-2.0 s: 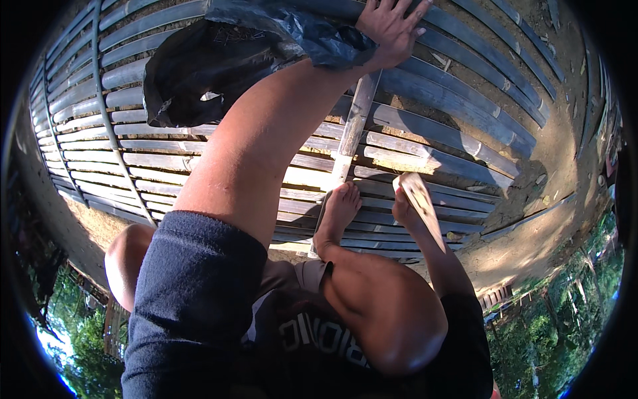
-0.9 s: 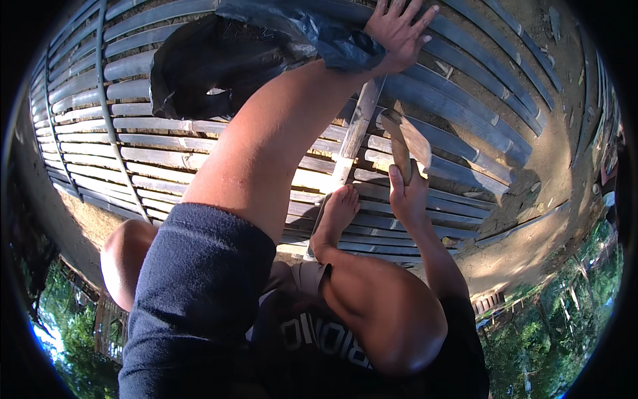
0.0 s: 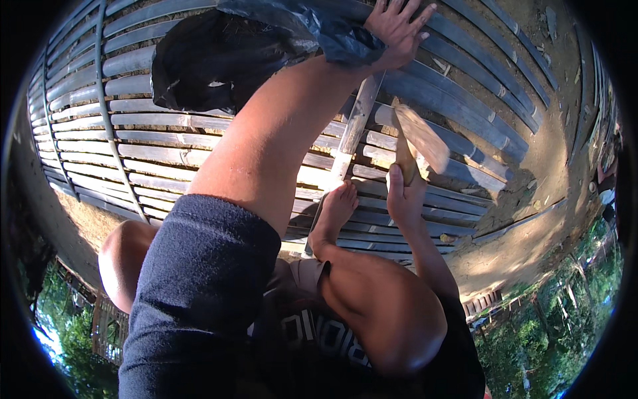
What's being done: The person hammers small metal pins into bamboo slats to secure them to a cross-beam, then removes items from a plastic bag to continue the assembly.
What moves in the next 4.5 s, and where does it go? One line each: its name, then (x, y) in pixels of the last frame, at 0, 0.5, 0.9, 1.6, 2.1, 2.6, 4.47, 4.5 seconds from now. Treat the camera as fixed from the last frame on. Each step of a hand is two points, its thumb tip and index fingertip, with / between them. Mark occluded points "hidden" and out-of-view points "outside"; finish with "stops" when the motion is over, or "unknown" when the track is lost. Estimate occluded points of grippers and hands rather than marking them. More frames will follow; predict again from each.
wooden-handled hatchet: (410, 150) (395, 147) (381, 135) (399, 216) (402, 238) stops
left hand: (430, 33)/(437, 0) (434, 34)/(440, 2) (422, 28)/outside (390, 36)/(368, 14) (253, 139)/(264, 117) (221, 112)/(223, 92) (320, 65)/(318, 44) (319, 70)/(319, 48)
right hand: (393, 168)/(391, 172) (382, 164)/(384, 159) (372, 155)/(376, 168) (387, 227)/(386, 229) (402, 233)/(410, 232) (414, 92)/(426, 81) (400, 92)/(425, 79) (401, 94)/(425, 80)

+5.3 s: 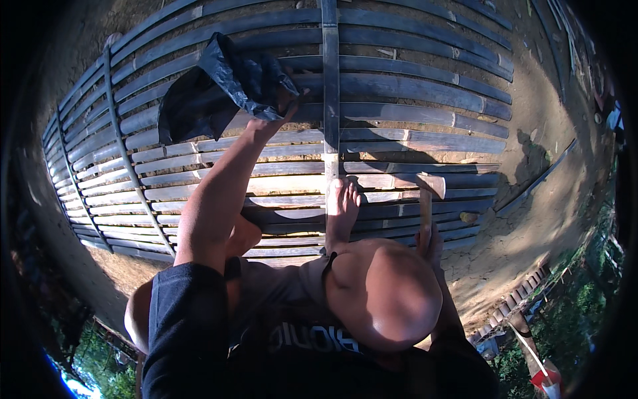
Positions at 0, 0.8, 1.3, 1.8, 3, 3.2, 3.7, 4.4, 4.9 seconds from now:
wooden-handled hatchet: (427, 204) (374, 78) (392, 100) (381, 85) (390, 51) (372, 81) (379, 81) (402, 188) (387, 190)
black plastic bag: (224, 89) (224, 89) (224, 89) (224, 89) (224, 89) (224, 89) (224, 89) (224, 89) (181, 102)
left hand: (299, 98)/(288, 75) (291, 104)/(285, 85) (287, 99)/(285, 84) (282, 91)/(284, 79) (278, 107)/(280, 90) (281, 109)/(283, 92) (280, 107)/(280, 89) (282, 110)/(279, 89) (301, 98)/(295, 78)
right hand: (416, 223)/(424, 213) (399, 90)/(400, 77) (400, 124)/(408, 107) (376, 116)/(389, 101) (395, 77)/(395, 64) (398, 85)/(398, 67) (396, 96)/(401, 82) (393, 209)/(409, 196) (247, 100)/(239, 90)

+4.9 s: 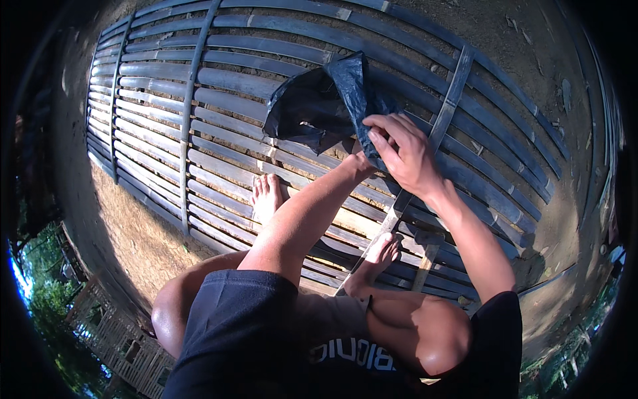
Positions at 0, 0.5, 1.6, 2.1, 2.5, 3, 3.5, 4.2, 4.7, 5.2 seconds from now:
wooden-handled hatchet: (426, 262) (426, 262) (426, 262) (426, 258) (426, 255) (426, 252) (437, 242) (444, 201) (445, 182) (452, 199)
black plastic bag: (331, 105) (337, 116) (347, 107) stops
small metal nail: hidden hidden hidden (419, 208) (417, 229) (410, 165) (423, 151) (424, 153) (427, 153) hidden
left hand: (398, 151)/(402, 130) (404, 155)/(408, 133) (395, 144)/(395, 134) (414, 208)/(418, 195) (413, 228)/(414, 223) (413, 166)/(412, 165) (422, 150)/(422, 147) (424, 154)/(424, 149) (424, 155)/(424, 150) (406, 142)/(409, 128)
right hand: (379, 139)/(375, 125) (343, 81)/(341, 79) (426, 62)/(425, 62) (428, 213)/(426, 222) (421, 228)/(413, 235) (424, 261)/(440, 258) (428, 259)/(426, 256) (440, 216)/(435, 218) (436, 199)/(441, 194) (442, 212)/(437, 209)

